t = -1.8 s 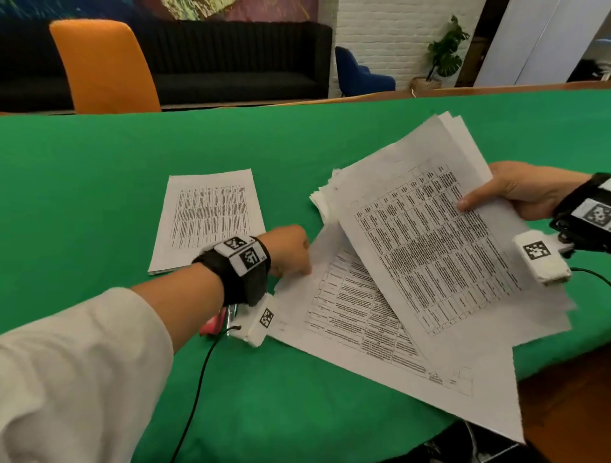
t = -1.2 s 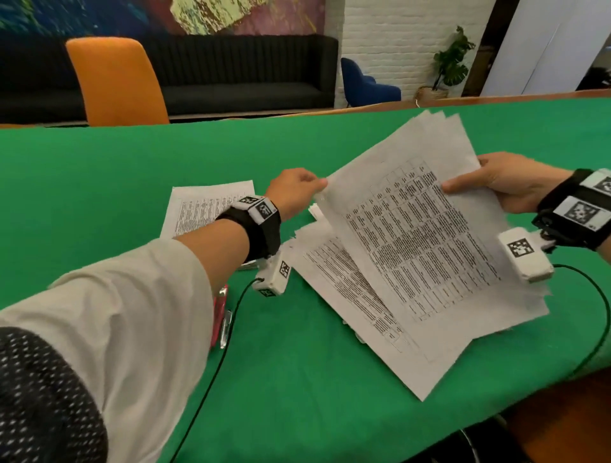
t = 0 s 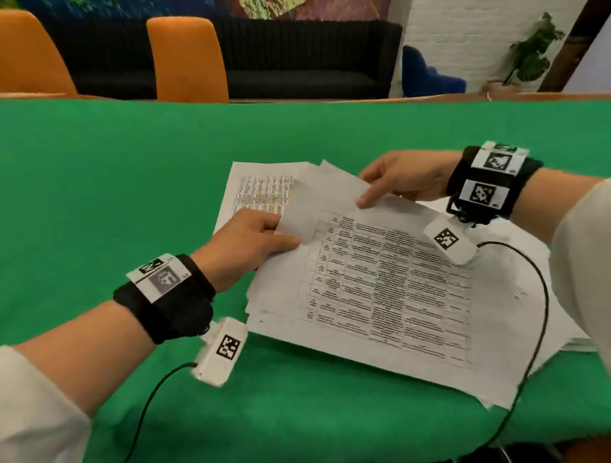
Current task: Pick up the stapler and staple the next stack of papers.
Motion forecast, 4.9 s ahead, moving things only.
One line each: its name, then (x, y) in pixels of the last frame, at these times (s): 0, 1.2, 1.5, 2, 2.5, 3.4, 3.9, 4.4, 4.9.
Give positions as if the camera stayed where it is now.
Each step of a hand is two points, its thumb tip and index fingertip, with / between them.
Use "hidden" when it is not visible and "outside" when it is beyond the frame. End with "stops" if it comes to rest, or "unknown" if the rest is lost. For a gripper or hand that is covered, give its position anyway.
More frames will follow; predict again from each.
pink stapler: hidden (234, 277) (271, 240) (315, 281) (316, 295) (284, 294) (287, 247) (245, 225) (211, 307)
set of printed sheets: (387, 286) (388, 338) stops
left hand: (296, 243)/(303, 238) (237, 287)/(232, 271) (266, 254)/(254, 240) (312, 289)/(309, 269) (306, 299)/(310, 279) (273, 305)/(270, 285) (307, 260)/(279, 246) (267, 236)/(240, 229) (276, 280)/(268, 246)
right hand: (362, 210)/(353, 206) (328, 283)/(343, 265) (323, 296)/(312, 252) (346, 322)/(321, 253) (349, 322)/(318, 261) (349, 323)/(317, 264) (298, 253)/(290, 263) (303, 269)/(302, 266) (362, 267)/(358, 258)

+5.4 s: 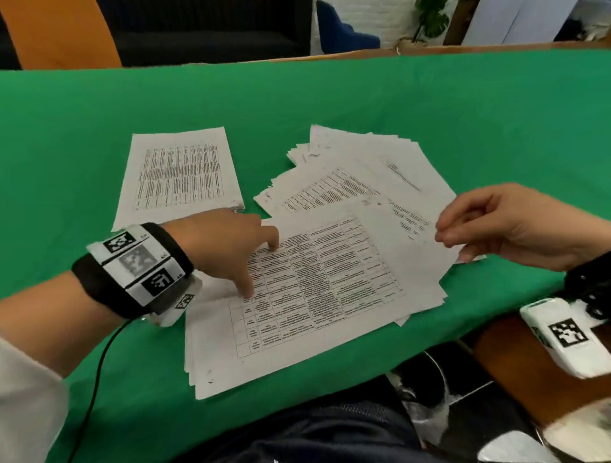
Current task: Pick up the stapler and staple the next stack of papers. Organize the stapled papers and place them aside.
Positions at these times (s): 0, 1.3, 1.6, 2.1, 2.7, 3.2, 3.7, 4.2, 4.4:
set of printed sheets: (315, 284) (315, 284) (315, 284) (315, 284) (315, 284) (272, 250) (196, 167) (201, 150) (208, 134)
left hand: (256, 299)/(278, 248) (256, 302)/(280, 252) (256, 299)/(279, 250) (262, 298)/(281, 250) (143, 288)/(155, 262) (164, 241)/(157, 221) (96, 144)/(102, 128) (47, 38)/(47, 108) (93, 80)/(68, 89)
right hand: (452, 255)/(440, 232) (436, 370)/(432, 369) (437, 375)/(425, 371) (419, 350)/(385, 338) (286, 247)/(269, 208) (272, 194)/(273, 187) (273, 133)/(265, 130) (277, 99)/(265, 101) (300, 78)/(275, 91)

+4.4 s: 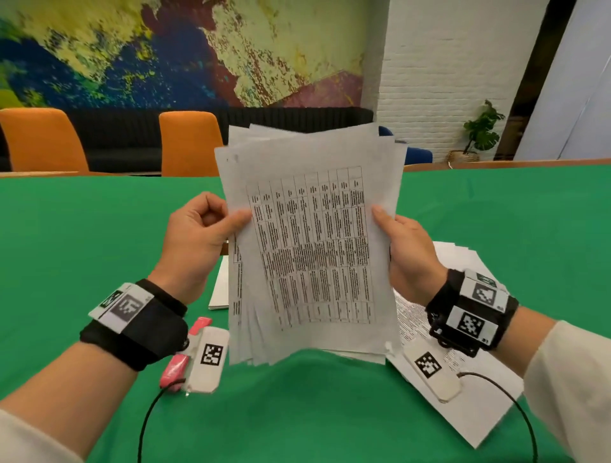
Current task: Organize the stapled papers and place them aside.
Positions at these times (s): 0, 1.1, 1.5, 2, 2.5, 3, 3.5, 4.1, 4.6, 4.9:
set of printed sheets: (310, 248) (300, 254) (301, 228) (298, 230) (286, 249) (290, 250) (290, 209) (300, 250) (295, 244) (292, 216)
left hand: (249, 214)/(232, 217) (262, 225)/(227, 205) (253, 193)/(225, 173) (253, 191)/(229, 172) (242, 198)/(224, 180) (245, 213)/(234, 192) (240, 190)/(235, 169) (261, 250)/(262, 238) (264, 282)/(270, 279) (262, 260)/(268, 254)
right hand: (375, 210)/(355, 216) (351, 214)/(341, 210) (348, 181)/(342, 177) (340, 183)/(338, 178) (325, 196)/(323, 189) (325, 209)/(323, 195) (326, 184)/(329, 169) (325, 244)/(324, 232) (323, 262)/(320, 253) (325, 244)/(321, 238)

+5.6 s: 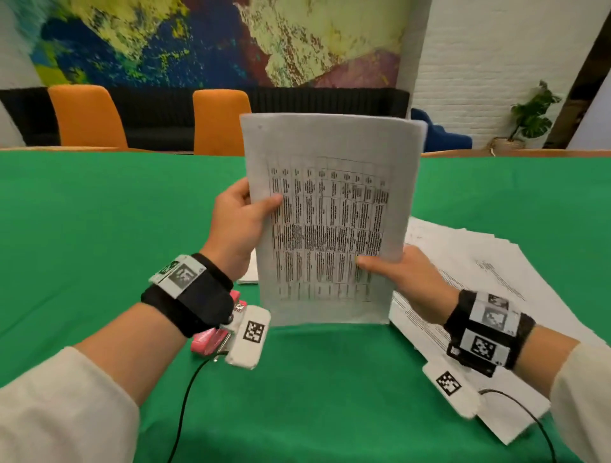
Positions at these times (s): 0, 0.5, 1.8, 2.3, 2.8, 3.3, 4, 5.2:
pink stapler: (216, 329) (216, 329) (216, 329) (227, 326) (210, 166) (263, 190) (269, 229) (267, 233)
set of printed sheets: (329, 221) (322, 224) (335, 305) (340, 328) stops
left hand: (278, 202)/(279, 185) (280, 212)/(277, 192) (262, 253)/(262, 261) (237, 331)/(222, 319) (200, 149)/(206, 154) (281, 183)/(276, 188) (280, 214)/(283, 240) (283, 222)/(284, 247)
right hand: (362, 256)/(356, 248) (361, 210)/(360, 196) (360, 273)/(351, 271) (361, 299)/(352, 294) stops

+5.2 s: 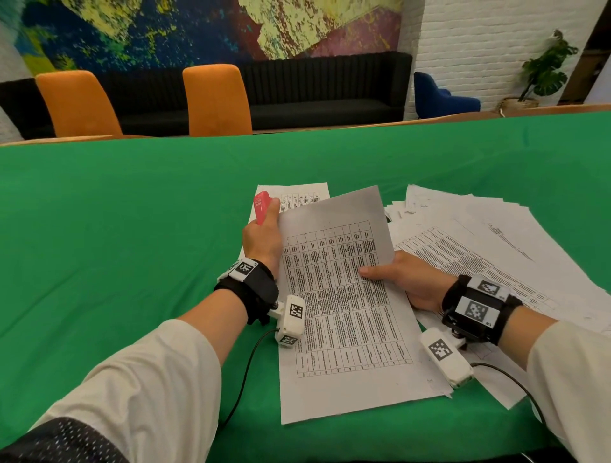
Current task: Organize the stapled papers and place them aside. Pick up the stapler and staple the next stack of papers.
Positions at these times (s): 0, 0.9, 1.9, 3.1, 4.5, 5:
pink stapler: (263, 210) (243, 304) (243, 304) (243, 304) (283, 320) (262, 272)
set of printed sheets: (344, 303) (355, 251) (291, 218) stops
set of printed sheets: (468, 294) (468, 294) (468, 294) (468, 294) (465, 335) (423, 349)
left hand: (278, 197)/(283, 223) (278, 253)/(275, 245) (251, 224)/(254, 225) (240, 262)/(255, 240) (300, 317)/(293, 293) (259, 277)/(258, 264)
right hand: (361, 272)/(352, 265) (385, 230)/(371, 219) (331, 241)/(338, 236) (331, 258)/(334, 250) (420, 280)/(426, 236) (380, 266)/(368, 259)

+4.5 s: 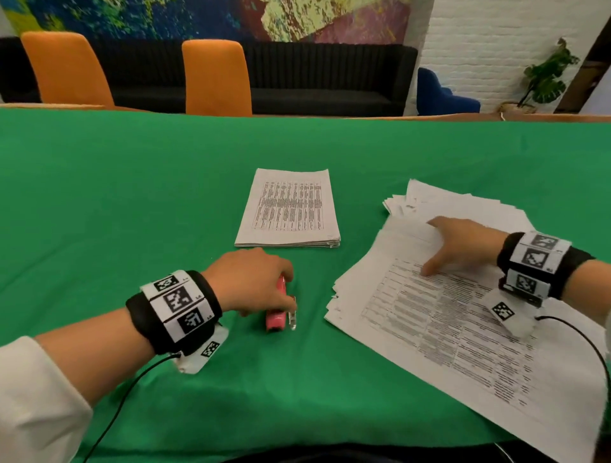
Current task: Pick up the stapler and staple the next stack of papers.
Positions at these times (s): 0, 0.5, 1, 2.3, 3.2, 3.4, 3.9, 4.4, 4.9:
pink stapler: (279, 305) (260, 256) (286, 266) (301, 284) (321, 291) (311, 279) (287, 270) (257, 253) hidden
set of printed sheets: (458, 329) (421, 340) (373, 348) (378, 354) stops
left hand: (298, 303)/(291, 279) (258, 261)/(258, 248) (283, 281)/(282, 259) (287, 288)/(296, 276) (304, 286)/(321, 277) (302, 284)/(312, 267) (285, 285)/(281, 263) (256, 263)/(245, 257) (272, 276)/(255, 284)
right hand: (417, 274)/(425, 231) (381, 257)/(370, 250) (320, 293)/(311, 258) (368, 344)/(337, 271) (373, 343)/(346, 262) (372, 344)/(345, 263) (373, 342)/(345, 263) (349, 319)/(332, 272) (274, 301)/(293, 296)

